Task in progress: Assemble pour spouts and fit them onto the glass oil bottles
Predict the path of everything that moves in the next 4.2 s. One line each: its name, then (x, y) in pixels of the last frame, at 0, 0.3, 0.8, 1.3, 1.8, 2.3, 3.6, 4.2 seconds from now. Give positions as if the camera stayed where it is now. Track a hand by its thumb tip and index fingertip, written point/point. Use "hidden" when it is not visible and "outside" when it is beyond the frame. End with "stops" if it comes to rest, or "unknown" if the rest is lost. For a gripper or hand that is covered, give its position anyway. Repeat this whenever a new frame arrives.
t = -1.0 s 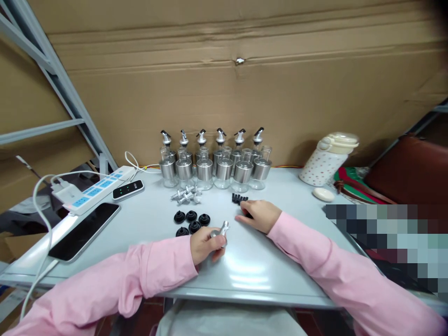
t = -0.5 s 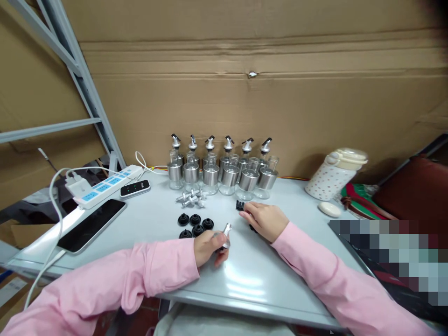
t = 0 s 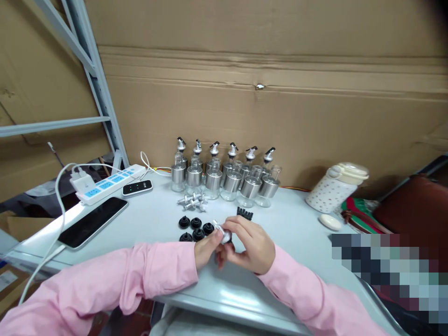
silver metal pour spout: (223, 233) (232, 235) (228, 237) (221, 257) (197, 275) (179, 196) hidden hidden
black round spout stopper: (234, 243) (240, 237) (235, 237) (231, 257) (258, 301) (228, 244) (208, 240) (210, 240)
left hand: (218, 228)/(228, 251) (223, 227)/(223, 239) (230, 234)/(224, 248) (222, 251)/(209, 266) (199, 258)/(183, 285) (177, 197)/(176, 197) (204, 250)/(217, 226) (199, 224)/(209, 210)
right hand: (230, 240)/(221, 230) (243, 239)/(227, 229) (233, 233)/(237, 241) (230, 266)/(232, 263) (265, 296)/(261, 299) (234, 245)/(222, 239) (208, 244)/(208, 231) (254, 193)/(256, 179)

